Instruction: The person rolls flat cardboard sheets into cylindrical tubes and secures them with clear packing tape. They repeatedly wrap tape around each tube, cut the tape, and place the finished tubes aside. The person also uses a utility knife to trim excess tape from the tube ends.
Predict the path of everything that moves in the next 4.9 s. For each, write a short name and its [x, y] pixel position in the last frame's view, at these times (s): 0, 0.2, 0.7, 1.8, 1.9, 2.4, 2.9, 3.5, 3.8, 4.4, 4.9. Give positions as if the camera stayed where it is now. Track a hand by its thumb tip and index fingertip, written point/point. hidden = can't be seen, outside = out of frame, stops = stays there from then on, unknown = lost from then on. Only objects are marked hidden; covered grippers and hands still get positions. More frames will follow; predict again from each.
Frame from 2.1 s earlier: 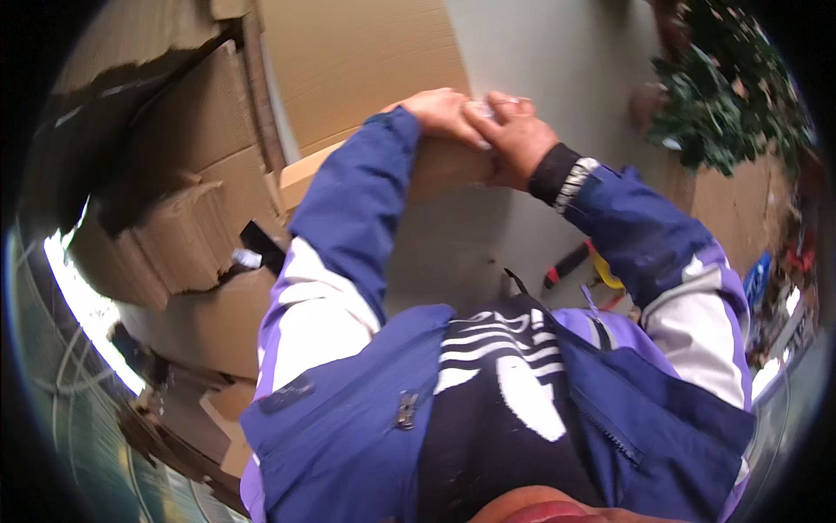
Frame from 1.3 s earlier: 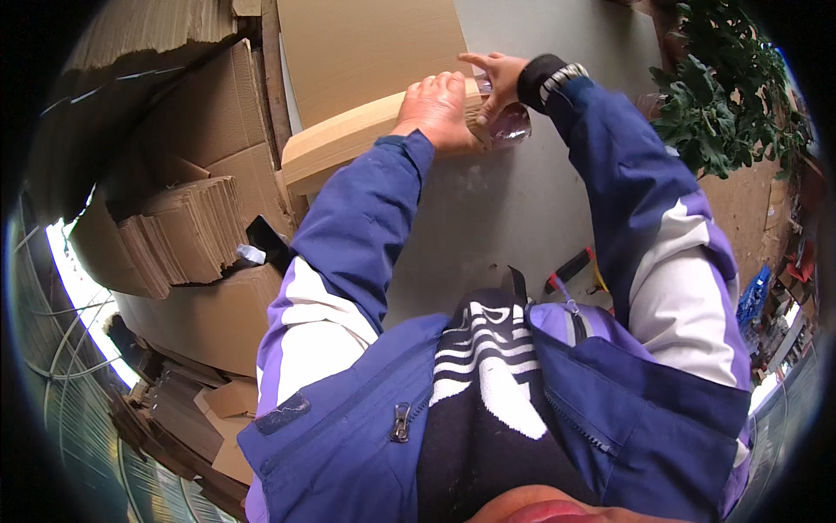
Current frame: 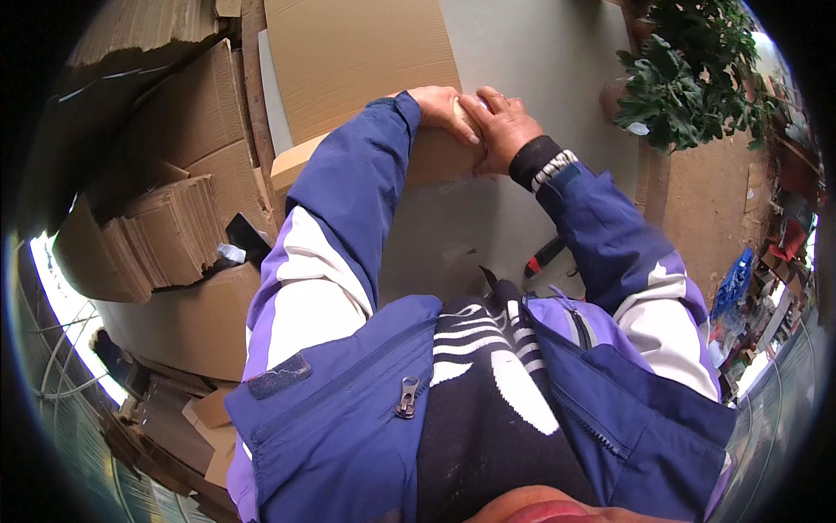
rolled cardboard tube with wrapped plant pot: [421, 150] [368, 135] [365, 119] [396, 88] [401, 106] [402, 206] [425, 167] [467, 149] [460, 159] [470, 150] [495, 147]
left hand: [470, 146]/[457, 122] [450, 157]/[441, 85] [450, 144]/[437, 79] [443, 90]/[431, 46] [455, 119]/[437, 73] [493, 242]/[488, 195] [531, 200]/[524, 167] [560, 172]/[560, 152] [555, 186]/[553, 161] [571, 188]/[566, 161] [599, 172]/[587, 157]
right hand: [483, 168]/[461, 100] [479, 148]/[456, 84] [472, 132]/[451, 92] [464, 54]/[477, 35] [473, 84]/[482, 60] [509, 249]/[508, 193] [534, 227]/[525, 157] [549, 219]/[532, 164] [545, 225]/[529, 168] [538, 208]/[535, 157] [516, 179]/[525, 135]

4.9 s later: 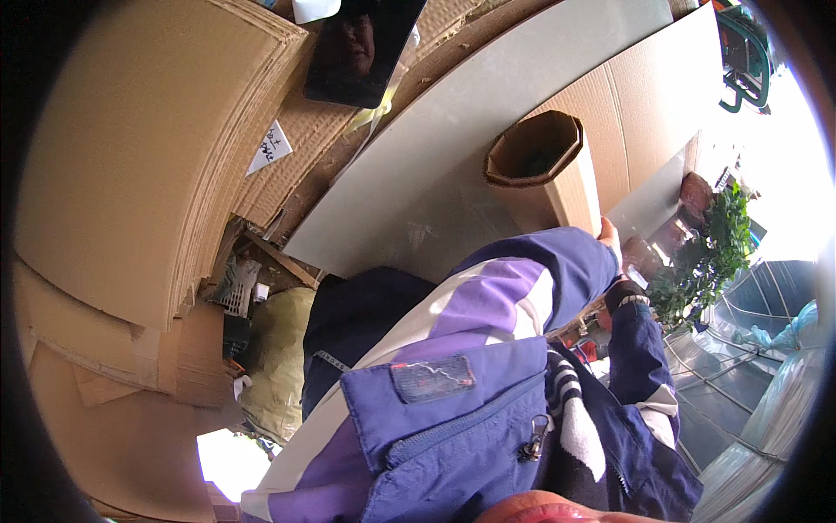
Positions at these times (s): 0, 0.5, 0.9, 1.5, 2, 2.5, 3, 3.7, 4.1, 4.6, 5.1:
rolled cardboard tube with wrapped plant pot: [551, 183] [527, 211] [520, 216] [517, 197] [522, 158] [526, 177] [520, 197] [544, 188] [535, 206] [532, 246] [509, 221]
red and black utility knife: [532, 296] [532, 296] [532, 296] [532, 296] [532, 296] [532, 296] [532, 296] [532, 296] [532, 296] [538, 284] [543, 273]
left hand: [597, 270]/[593, 251] [588, 272]/[578, 259] [582, 275]/[571, 266] [583, 255]/[569, 250] [571, 251]/[584, 230] [548, 248]/[560, 195] [547, 177]/[526, 157] [548, 248]/[575, 195] [535, 247]/[546, 204] [487, 247]/[545, 215] [493, 249]/[549, 218]
right hand: [568, 233]/[591, 212] [574, 266]/[588, 248] [574, 276]/[586, 259] [556, 282]/[584, 240] [568, 269]/[570, 220] [535, 261]/[581, 228] [540, 265]/[581, 229] [552, 268]/[584, 216] [542, 268]/[550, 213] [559, 280]/[592, 271] [516, 266]/[551, 260]

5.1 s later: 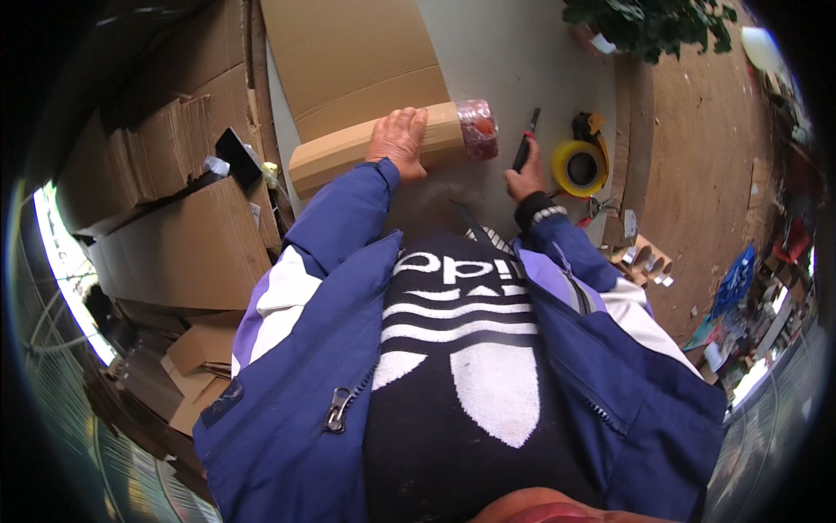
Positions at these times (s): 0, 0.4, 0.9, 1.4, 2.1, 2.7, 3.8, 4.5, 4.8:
rolled cardboard tube with wrapped plant pot: [389, 144] [378, 149] [362, 162] [384, 153] [391, 154] [385, 156] [387, 154] [393, 157] [386, 156]
red and black utility knife: [525, 146] [396, 85] [329, 134] [390, 114] [551, 88] [532, 92] stops
left hand: [420, 168]/[423, 110] [434, 161]/[437, 117] [441, 152]/[445, 121] [439, 175]/[435, 127] [428, 170]/[429, 119] [429, 170]/[432, 122] [443, 172]/[448, 123] [446, 169]/[452, 121] [455, 148]/[449, 121]
right hand: [509, 164]/[535, 130] [418, 99]/[403, 71] [353, 128]/[326, 130] [411, 111]/[382, 112] [578, 93]/[538, 83] [435, 85]/[456, 79] [420, 64]/[430, 63] [474, 138]/[461, 87] [478, 166]/[451, 111]

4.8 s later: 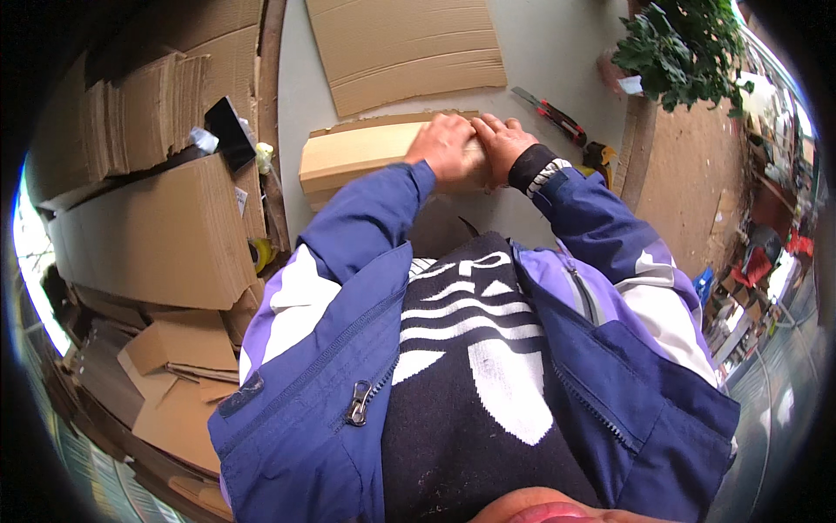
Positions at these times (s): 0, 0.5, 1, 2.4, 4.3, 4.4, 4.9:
rolled cardboard tube with wrapped plant pot: [398, 154] [435, 172] [429, 187] [418, 192] [414, 185] [414, 187] [423, 176]
yellow tape dispenser: [597, 162] [597, 162] [597, 162] [589, 186] [516, 251] [514, 257] [534, 274]
left hand: [474, 157]/[471, 128] [462, 124]/[462, 116] [460, 142]/[458, 140] [461, 204]/[466, 162] [478, 205]/[485, 164] [477, 206]/[485, 163] [471, 215]/[487, 152]
right hand: [493, 178]/[474, 119] [494, 197]/[480, 145] [489, 206]/[471, 157] [581, 179]/[605, 166] [523, 230]/[532, 188] [520, 245]/[530, 203] [498, 262]/[515, 227]

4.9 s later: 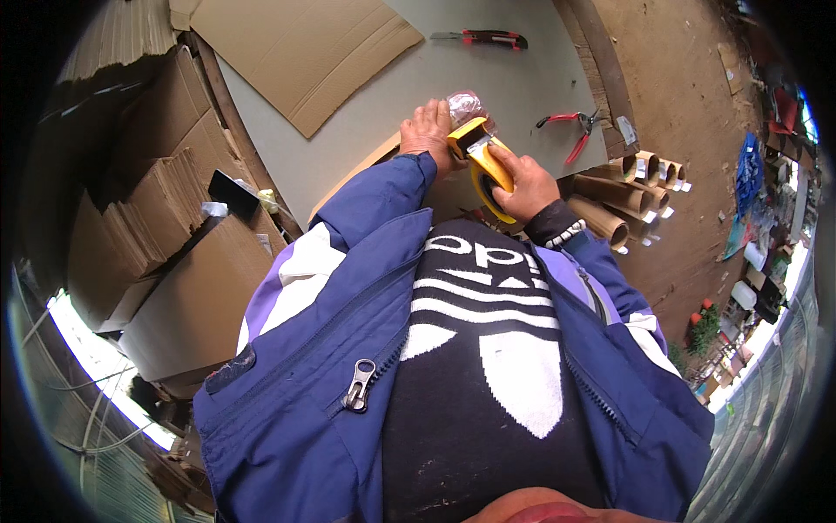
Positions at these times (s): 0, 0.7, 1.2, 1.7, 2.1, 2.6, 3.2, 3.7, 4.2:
rolled cardboard tube with wrapped plant pot: [398, 150] [390, 138] [356, 109] [352, 90] [324, 73] [336, 69] [391, 165] [362, 135] [330, 122]
yellow tape dispenser: [486, 163] [476, 149] [453, 121] [438, 90] [426, 77] [410, 59] [475, 156] [452, 131] [404, 102]
left hand: [461, 163]/[442, 101] [425, 118]/[402, 76] [413, 116]/[382, 60] [380, 63]/[352, 38] [382, 72]/[353, 23] [364, 51]/[351, 19] [401, 129]/[392, 106] [391, 126]/[352, 88] [332, 103]/[309, 79]
right hand: [497, 190]/[492, 148] [480, 186]/[477, 151] [456, 168]/[453, 122] [443, 126]/[437, 92] [436, 129]/[429, 85] [420, 85]/[414, 73] [487, 194]/[478, 155] [471, 176]/[457, 136] [420, 135]/[405, 107]

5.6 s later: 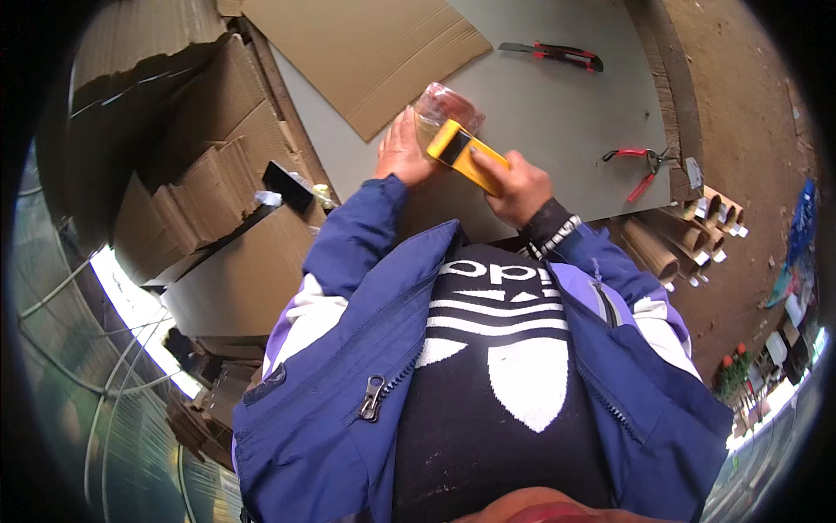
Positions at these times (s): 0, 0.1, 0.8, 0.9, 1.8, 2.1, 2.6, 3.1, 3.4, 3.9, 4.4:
rolled cardboard tube with wrapped plant pot: [421, 150] [417, 146] [385, 138] [373, 137] [416, 180] [417, 155] [420, 150] [446, 152] [430, 172] [432, 178] [427, 144]
yellow tape dispenser: [466, 156] [459, 152] [450, 133] [427, 121] [493, 157] [453, 150] [497, 168] [567, 167] [549, 155] [567, 145] [561, 167]
left hand: [437, 153]/[404, 108] [434, 145]/[400, 104] [385, 111]/[356, 86] [380, 113]/[355, 80] [431, 136]/[433, 111] [441, 168]/[400, 116] [434, 156]/[386, 109] [466, 158]/[446, 106] [485, 193]/[462, 132] [482, 195]/[468, 141] [497, 156]/[481, 90]
right hand: [495, 196]/[480, 165] [483, 185]/[467, 152] [473, 159]/[459, 136] [449, 146]/[433, 122] [514, 180]/[496, 158] [480, 178]/[463, 151] [514, 183]/[503, 170] [591, 192]/[579, 152] [573, 174]/[555, 147] [593, 149]/[567, 142] [568, 164]/[558, 135]

